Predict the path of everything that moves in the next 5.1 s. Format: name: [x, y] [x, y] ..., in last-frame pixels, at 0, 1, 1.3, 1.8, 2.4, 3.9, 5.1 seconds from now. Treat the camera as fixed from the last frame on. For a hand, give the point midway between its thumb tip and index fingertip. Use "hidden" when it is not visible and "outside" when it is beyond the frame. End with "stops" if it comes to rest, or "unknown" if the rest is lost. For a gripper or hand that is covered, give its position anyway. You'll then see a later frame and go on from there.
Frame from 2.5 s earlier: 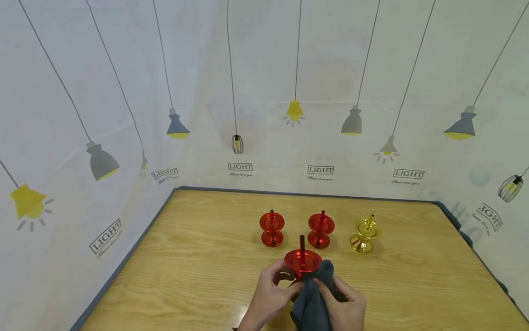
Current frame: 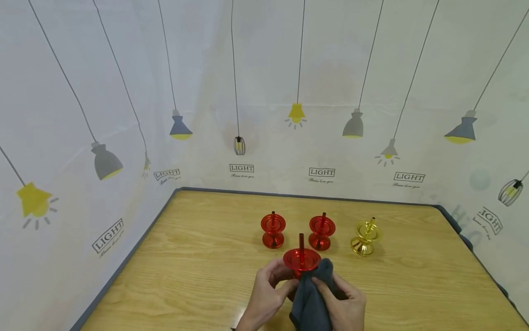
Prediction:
red candle holder: [302, 267] [301, 271] [300, 273] [299, 277] [279, 271] [239, 232] [240, 230]
dark gray cloth: [312, 297] [312, 302] [311, 302] [315, 302] [313, 301] [332, 299] [368, 300]
left hand: [299, 265] [302, 269] [300, 267] [298, 266] [279, 263] [240, 228] [242, 227]
right hand: [315, 266] [316, 270] [314, 270] [315, 271] [318, 268] [333, 267] [374, 266]

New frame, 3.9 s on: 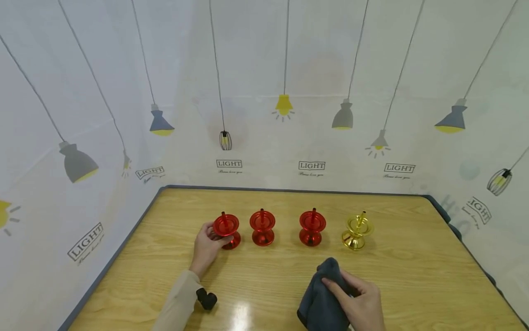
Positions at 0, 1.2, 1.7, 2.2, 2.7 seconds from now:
dark gray cloth: [323, 298] [360, 298] [402, 298] [401, 297] [396, 297]
right hand: [324, 265] [365, 263] [409, 259] [406, 261] [399, 261]

